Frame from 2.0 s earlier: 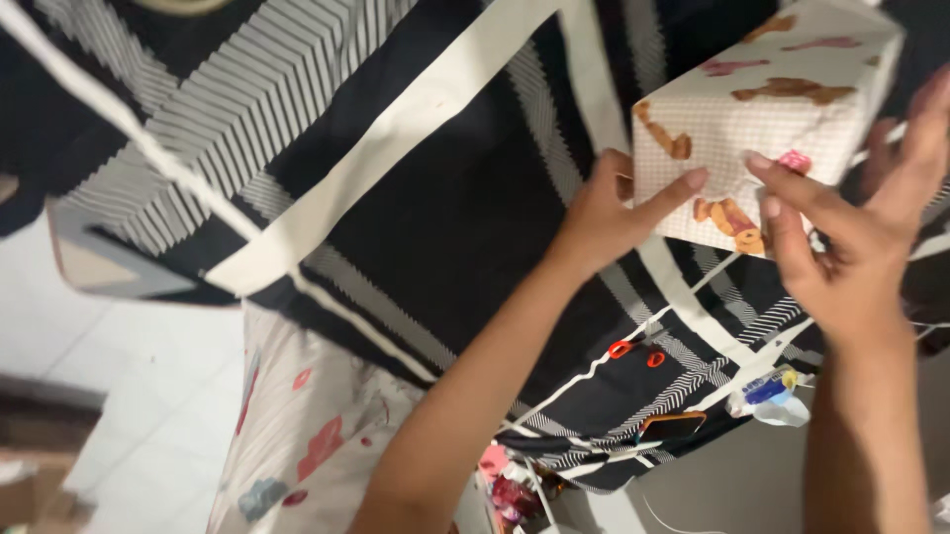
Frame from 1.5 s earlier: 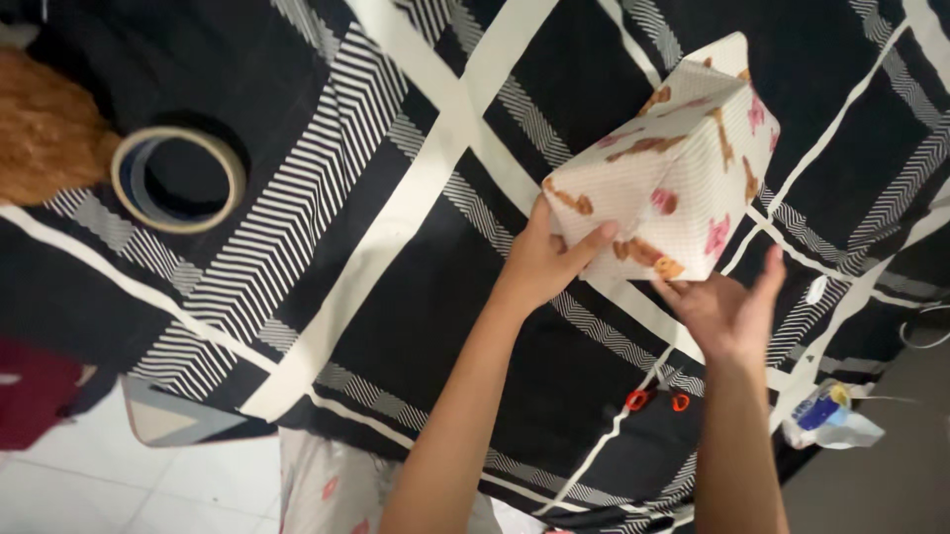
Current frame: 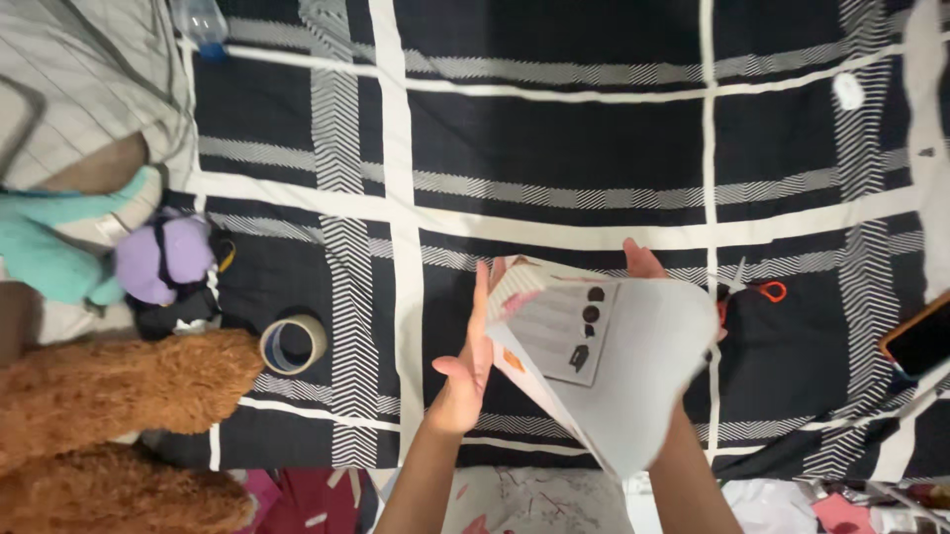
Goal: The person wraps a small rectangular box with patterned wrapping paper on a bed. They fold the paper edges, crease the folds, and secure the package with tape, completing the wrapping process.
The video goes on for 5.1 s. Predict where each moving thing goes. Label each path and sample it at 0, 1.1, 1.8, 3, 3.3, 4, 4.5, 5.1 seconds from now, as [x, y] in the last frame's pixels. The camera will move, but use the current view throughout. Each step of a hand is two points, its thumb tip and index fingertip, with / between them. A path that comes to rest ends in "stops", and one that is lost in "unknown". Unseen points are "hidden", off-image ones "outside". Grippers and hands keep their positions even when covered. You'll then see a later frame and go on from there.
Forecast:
box in teddy-bear wrapping paper: [576, 344] [530, 346] [538, 341] [498, 343] [508, 335] [509, 333] [513, 341] [527, 333]
left hand: [434, 371]/[479, 270] [540, 397]/[499, 300] [503, 389]/[515, 321] [450, 379]/[464, 356] [468, 363]/[471, 316] [510, 359]/[516, 326] [505, 300]/[532, 296] [499, 343]/[511, 330]
right hand: [713, 318]/[646, 255] [528, 272]/[516, 261] [542, 407]/[580, 333] [542, 392]/[551, 352] [544, 391]/[562, 353] [541, 408]/[552, 361] [538, 397]/[549, 359] [552, 399]/[542, 360]

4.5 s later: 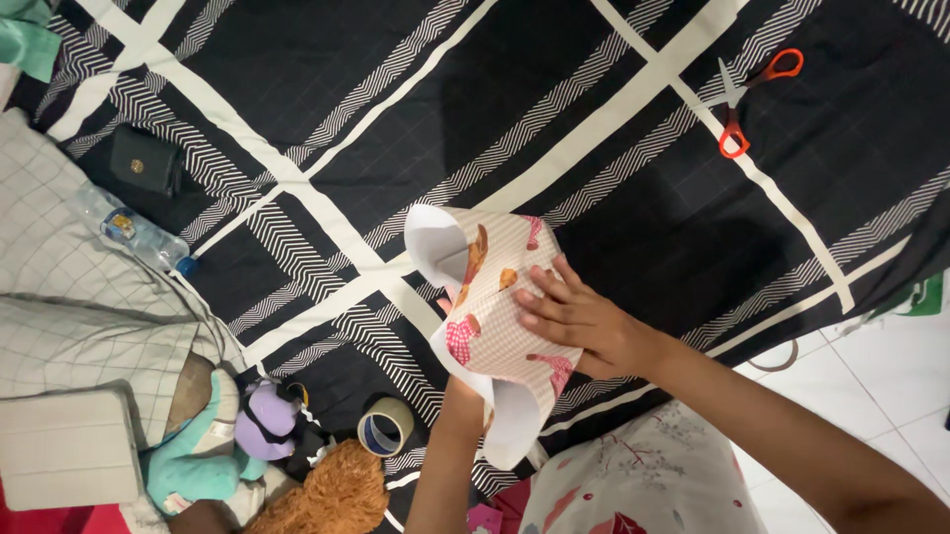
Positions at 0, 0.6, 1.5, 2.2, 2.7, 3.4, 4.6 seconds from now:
box in teddy-bear wrapping paper: [493, 314] [483, 309] [465, 312] [460, 307] [467, 312] [458, 332] [461, 341]
left hand: [466, 284]/[500, 256] [446, 343]/[474, 312] [501, 441]/[492, 422] [486, 423]/[475, 409] [507, 438]/[501, 431] [498, 430]/[512, 391] [453, 476]/[467, 434]
right hand: [549, 347]/[522, 317] [554, 346]/[511, 323] [546, 357]/[506, 331] [543, 343]/[509, 321] [536, 347]/[498, 320] [522, 372]/[480, 347] [532, 404]/[479, 356]

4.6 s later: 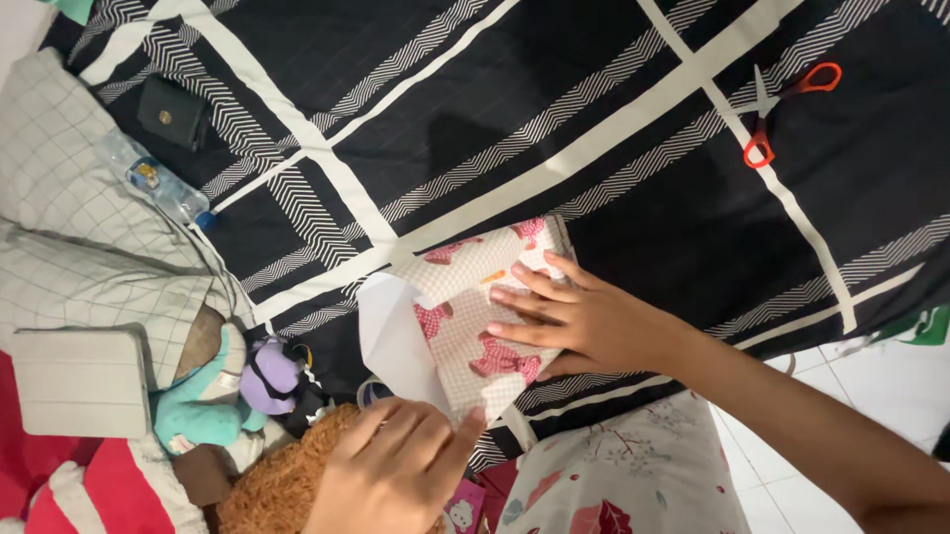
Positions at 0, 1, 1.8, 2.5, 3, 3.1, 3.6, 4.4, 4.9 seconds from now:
box in teddy-bear wrapping paper: [472, 319] [470, 323] [531, 322] [507, 330] [508, 337] [507, 337] [512, 336] [500, 328] [494, 325]
left hand: [455, 455]/[471, 415] [506, 449]/[489, 428] [487, 286]/[512, 254] [433, 311]/[478, 271] [438, 383]/[489, 323] [426, 380]/[476, 318] [506, 492]/[422, 385] [530, 456]/[476, 417] [516, 431]/[495, 416]
right hand: [541, 387]/[489, 335] [551, 373]/[493, 353] [555, 374]/[499, 330] [606, 413]/[532, 357] [575, 372]/[524, 367] [577, 383]/[528, 381] [562, 384]/[523, 387] [555, 357]/[528, 341] [477, 333]/[472, 319]

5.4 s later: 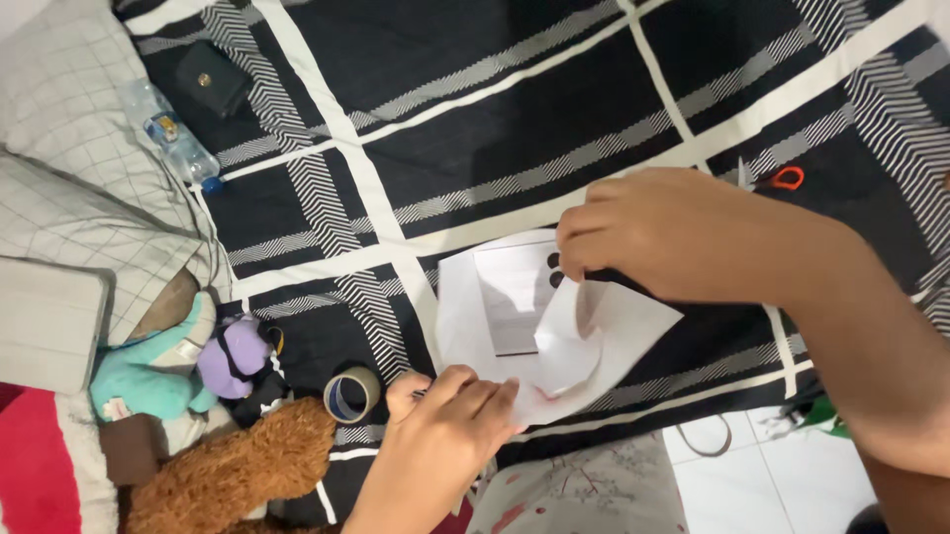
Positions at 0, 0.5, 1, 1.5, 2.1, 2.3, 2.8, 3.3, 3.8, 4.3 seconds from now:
box in teddy-bear wrapping paper: [531, 314] [505, 325] [517, 315] [527, 310] [526, 320] [529, 320] [522, 306] [558, 298] [545, 305] [517, 295]
left hand: [510, 433]/[506, 391] [512, 429]/[487, 408] [544, 421]/[548, 411] [559, 415]/[545, 423] [510, 421]/[509, 411] [599, 387]/[591, 360] [554, 403]/[562, 356] [533, 368]/[463, 265] [515, 388]/[467, 282] [511, 339]/[495, 280]
right hand: [617, 276]/[572, 276] [614, 341]/[556, 326] [636, 325]/[635, 315] [660, 356]/[646, 341] [656, 340]/[609, 323] [632, 348]/[620, 340] [629, 314]/[597, 314] [598, 384]/[624, 293] [589, 381]/[614, 296] [564, 372]/[568, 269]

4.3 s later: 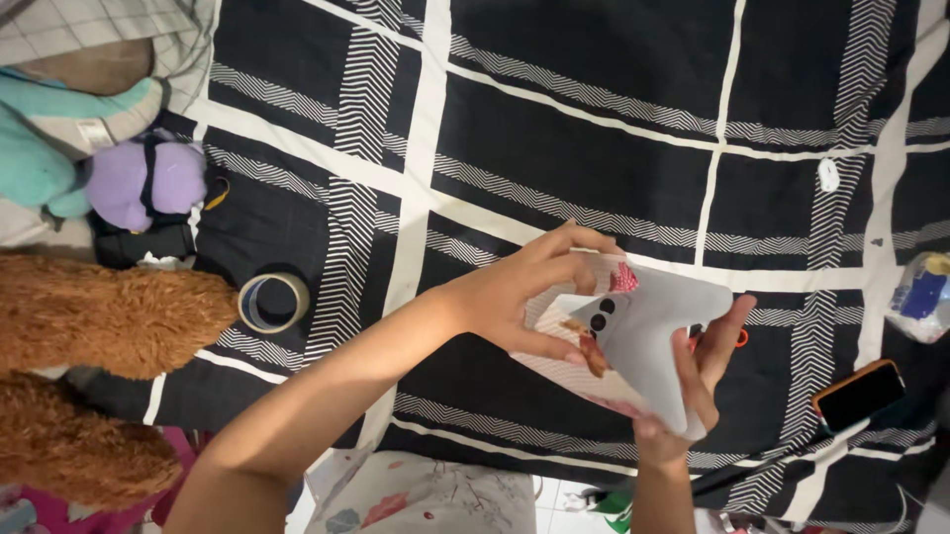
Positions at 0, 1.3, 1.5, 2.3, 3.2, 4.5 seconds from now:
box in teddy-bear wrapping paper: [609, 329] [597, 309] [607, 306] [605, 314] [590, 295] [594, 300]
left hand: [574, 365]/[582, 301] [554, 414]/[588, 320] [564, 363]/[575, 301] [546, 369]/[570, 299] [584, 375]/[591, 282] [584, 359]/[601, 307]
right hand: [638, 425]/[679, 334] [644, 401]/[658, 353] [636, 398]/[672, 351] [593, 382]/[586, 358] [630, 377]/[638, 350] [666, 421]/[760, 349]

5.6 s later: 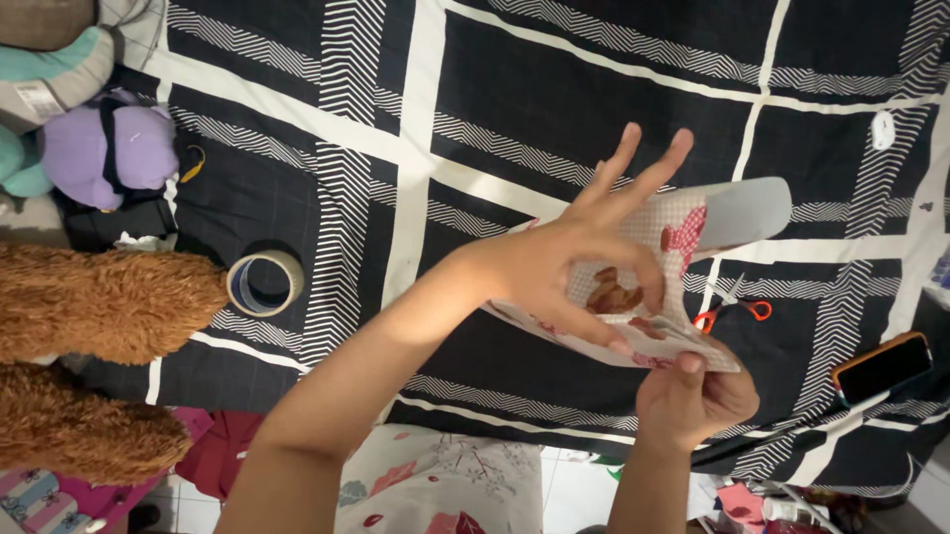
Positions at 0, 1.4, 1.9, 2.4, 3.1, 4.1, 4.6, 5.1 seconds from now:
box in teddy-bear wrapping paper: [623, 279] [609, 319] [662, 307] [655, 297] [661, 299] [646, 266] [664, 285] [682, 312]
left hand: [622, 353]/[641, 311] [625, 292]/[634, 279] [623, 333]/[629, 304] [601, 341]/[592, 306] [612, 325]/[626, 289] [678, 190]/[665, 178] [686, 228]/[679, 217] [661, 294]/[669, 278]
right hand: [689, 360]/[692, 338] [658, 355]/[669, 350] [697, 357]/[704, 338] [665, 375]/[685, 331] [661, 346]/[683, 296] [652, 277]/[643, 257] [646, 326]/[645, 305] [677, 318]/[707, 314]

